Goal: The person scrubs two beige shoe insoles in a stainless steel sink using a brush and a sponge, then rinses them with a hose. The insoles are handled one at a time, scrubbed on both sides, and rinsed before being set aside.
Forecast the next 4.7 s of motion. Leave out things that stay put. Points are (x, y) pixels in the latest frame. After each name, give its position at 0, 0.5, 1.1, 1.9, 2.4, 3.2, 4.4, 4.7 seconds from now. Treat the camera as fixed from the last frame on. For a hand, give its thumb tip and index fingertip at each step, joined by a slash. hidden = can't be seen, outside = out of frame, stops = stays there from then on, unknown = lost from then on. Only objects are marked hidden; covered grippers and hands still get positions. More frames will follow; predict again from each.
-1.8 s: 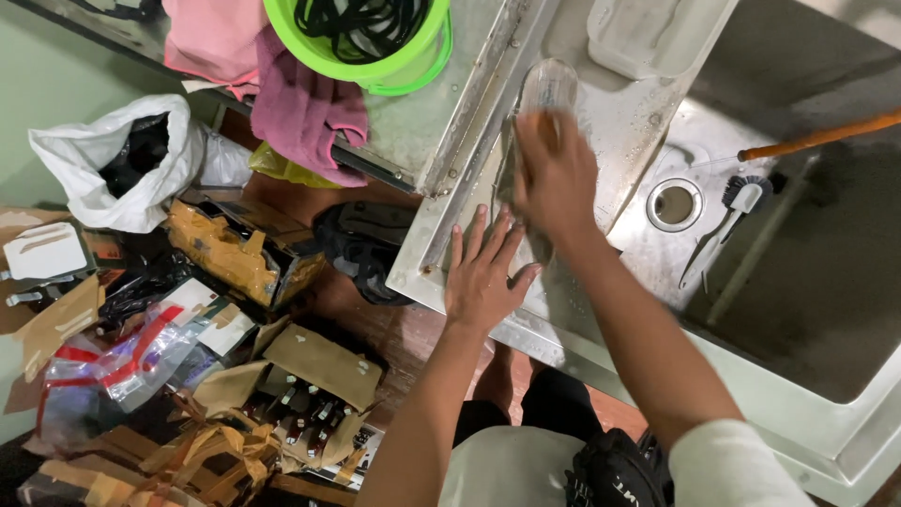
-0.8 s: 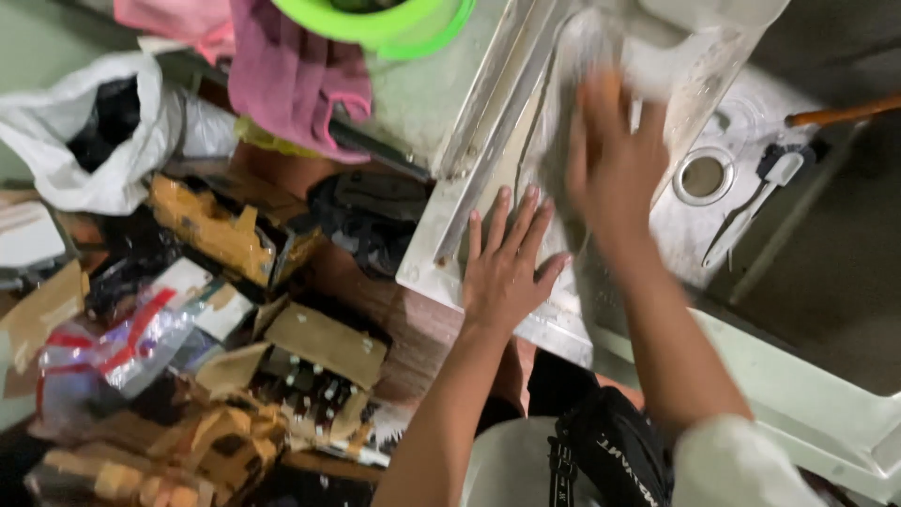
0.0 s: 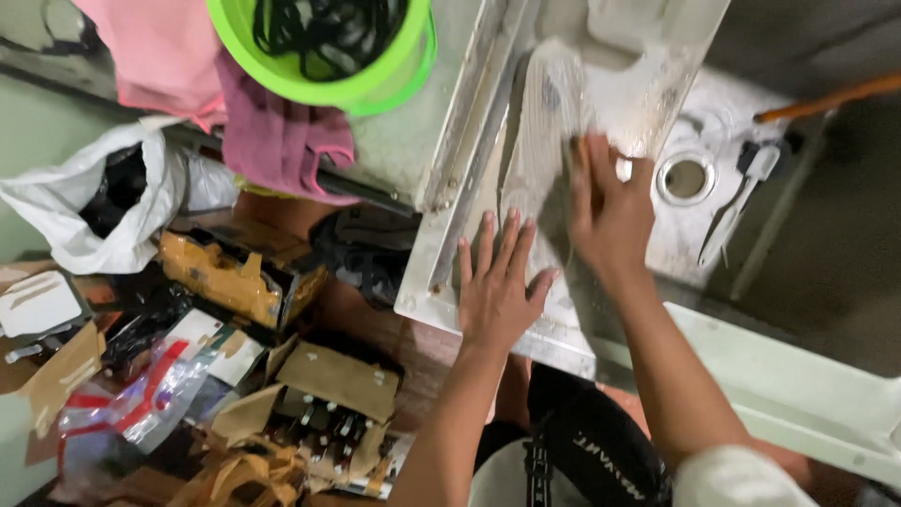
beige shoe insole: (538, 158) (532, 157) (544, 123) (538, 143) (526, 181) (535, 158) (545, 171) (529, 172)
wooden scrub brush: (588, 166) (574, 109) (540, 169) (554, 197) (548, 93) hidden (562, 251) (554, 146)
left hand: (560, 271)/(533, 221) (557, 266)/(532, 214) (545, 269)/(526, 216) (544, 264)/(527, 241) (556, 261)/(535, 237) (570, 268)/(531, 231) (539, 261)/(531, 247) (540, 254)/(531, 243)
right hand: (576, 161)/(588, 122) (553, 119)/(554, 91) (525, 173)/(526, 135) (533, 199)/(525, 157) (534, 117)/(538, 79) (639, 251)/(621, 222) (557, 267)/(559, 224) (542, 156)/(545, 124)

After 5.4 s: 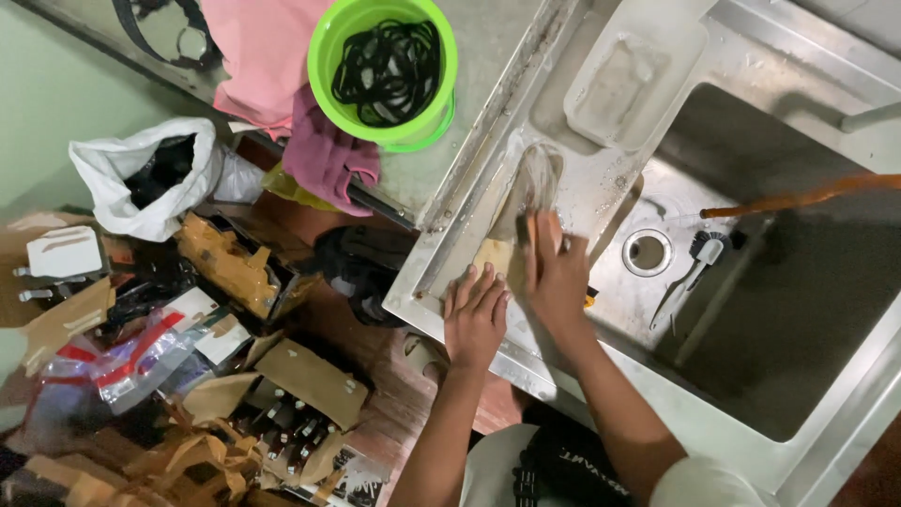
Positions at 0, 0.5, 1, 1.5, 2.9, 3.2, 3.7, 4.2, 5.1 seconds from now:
beige shoe insole: (514, 223) (519, 220) (513, 231) (506, 233) (513, 234) (509, 230) (508, 224) (525, 239) (523, 254)
wooden scrub brush: (541, 237) (528, 284) (535, 281) (506, 232) (546, 174) (621, 319) (698, 349) (676, 348) (546, 235)
left hand: (507, 289)/(503, 276) (505, 289)/(500, 275) (491, 310)/(476, 280) (492, 307)/(468, 306) (496, 310)/(485, 307) (500, 298)/(455, 270) (499, 286)/(453, 260) (505, 306)/(513, 299) (522, 322)/(506, 287)
right hand: (527, 243)/(536, 209) (516, 289)/(525, 254) (530, 294)/(532, 268) (489, 267)/(489, 252) (537, 195)/(541, 156) (613, 329)/(625, 294) (690, 361)/(716, 331) (673, 363)/(688, 329) (530, 262)/(535, 225)

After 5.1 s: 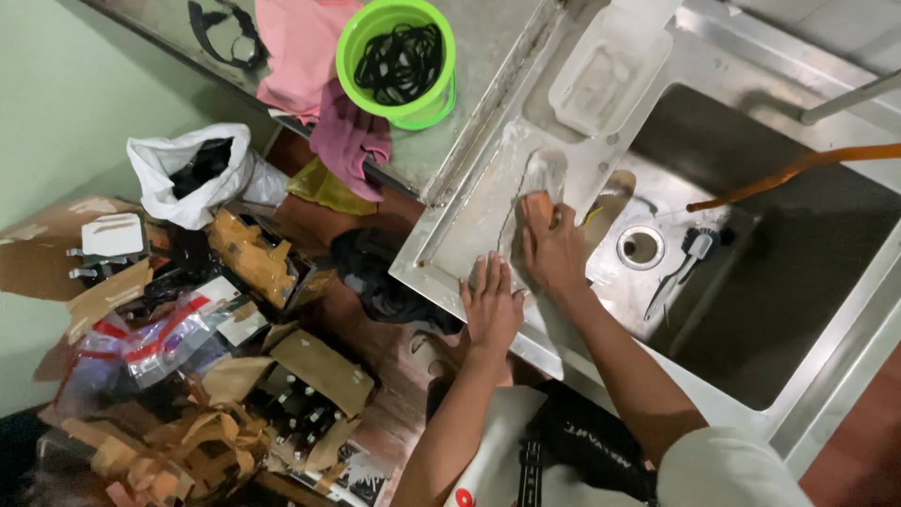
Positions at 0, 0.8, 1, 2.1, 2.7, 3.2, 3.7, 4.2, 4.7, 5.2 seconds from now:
beige shoe insole: (520, 232) (529, 221) (528, 217) (534, 224) (652, 219) (595, 248) (592, 251) (593, 253) (598, 249) (604, 247)
wooden scrub brush: (539, 213) (551, 142) (540, 233) (642, 378) (650, 373) stops
orange hose: (798, 166) (798, 166) (798, 166) (798, 166) (767, 159) (752, 212) (755, 209) (766, 211) (768, 204) (748, 206)
left hand: (518, 295)/(504, 262) (524, 293)/(502, 261) (520, 294)/(502, 263) (525, 292)/(485, 242) (632, 281)/(631, 254) (581, 263)/(590, 249) (568, 273)/(565, 267) (569, 277)/(571, 277) (569, 282)/(574, 275) (573, 281)/(575, 246)
right hand: (524, 235)/(528, 201) (538, 167)/(547, 130) (525, 249)/(529, 211) (624, 387)/(631, 356) (723, 199)/(735, 187) (692, 260)/(689, 258) (664, 252)/(654, 254) (683, 251)/(679, 250) (682, 250)/(680, 247) (658, 245)/(648, 250)

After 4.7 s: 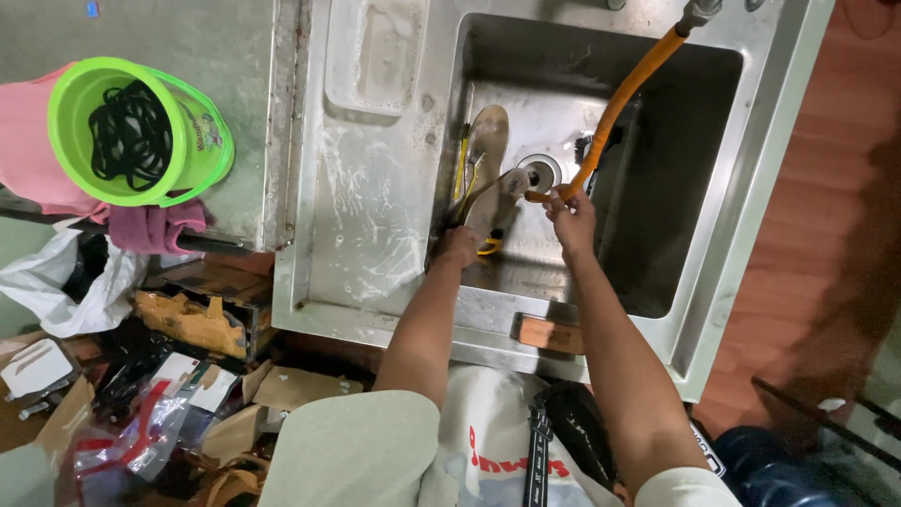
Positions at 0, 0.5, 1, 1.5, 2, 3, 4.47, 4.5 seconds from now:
beige shoe insole: (493, 206) (492, 206) (500, 212) (498, 216) (501, 218) (487, 215) (304, 299) (305, 300)
orange hose: (607, 123) (579, 140) (606, 135) (603, 135) (609, 135) (584, 150) (584, 137) (584, 138)
left hand: (475, 250)/(480, 240) (473, 253)/(465, 216) (477, 219)/(476, 223) (467, 242)/(474, 240) (466, 248)/(473, 242) (471, 246)/(467, 212) (276, 353)/(270, 331) (276, 356)/(270, 333)
right hand: (554, 191)/(553, 187) (520, 203)/(517, 207) (543, 206)/(540, 208) (550, 204)/(548, 205) (563, 208)/(561, 209) (514, 229)/(515, 225) (474, 179)/(484, 171) (476, 176)/(486, 169)

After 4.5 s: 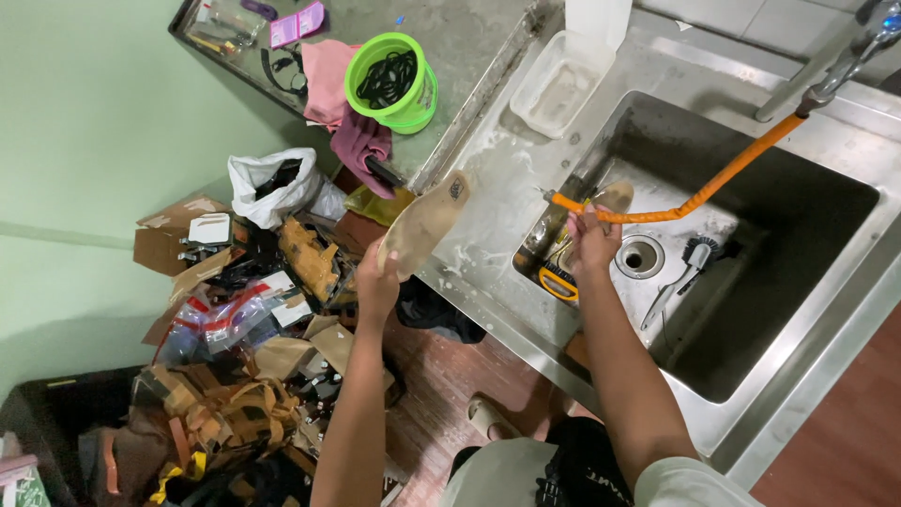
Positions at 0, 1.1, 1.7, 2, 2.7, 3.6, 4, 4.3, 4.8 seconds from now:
beige shoe insole: (425, 224) (419, 241) (437, 246) (498, 224) (597, 236) (587, 235) (575, 230) (546, 213) (446, 150)
orange hose: (695, 199) (696, 203) (703, 204) (722, 205) (745, 220) (733, 215) (726, 218) (728, 219) (736, 231)
left hand: (388, 248)/(390, 236) (388, 263)/(386, 253) (405, 271)/(405, 256) (477, 258)/(467, 240) (569, 248)/(574, 241) (561, 246)/(570, 225) (549, 237)/(540, 207) (509, 227)/(492, 200) (409, 181)/(392, 174)
right hand: (589, 205)/(600, 206) (592, 237)/(600, 232) (606, 254)/(612, 247) (619, 252)/(626, 247) (650, 259)/(655, 257) (653, 268)/(660, 265) (654, 272)/(661, 267) (654, 275)/(661, 270) (665, 285)/(673, 281)

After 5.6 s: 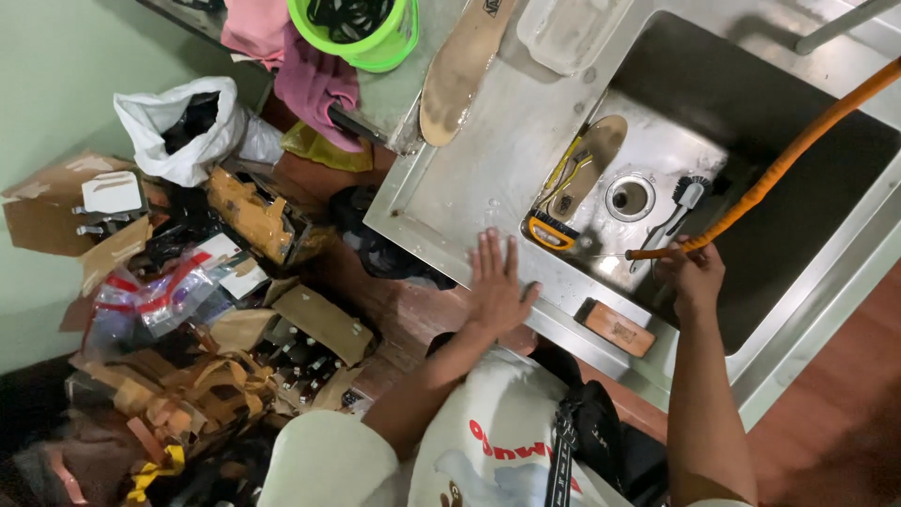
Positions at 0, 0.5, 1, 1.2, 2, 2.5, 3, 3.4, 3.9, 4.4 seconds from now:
orange hose: (774, 172) (780, 196) (772, 197) (770, 200) (740, 172) (733, 162) (730, 156) (733, 162) (732, 168) (727, 161)
left hand: (538, 281)/(509, 237) (592, 266)/(579, 258) (585, 260)/(570, 264) (583, 259)/(570, 264) (537, 246)/(510, 207) (508, 222)/(474, 194) (512, 215)/(464, 191) (527, 185)/(500, 143) (531, 149)/(521, 104) (534, 149)/(522, 105)
right hand: (672, 243)/(680, 237) (665, 246)/(674, 245) (655, 261)/(663, 258) (652, 266)/(661, 263) (606, 239)/(613, 235) (592, 225)/(599, 221) (595, 211)/(600, 206) (607, 192)/(612, 190) (622, 173)/(626, 175) (623, 151)/(626, 157)

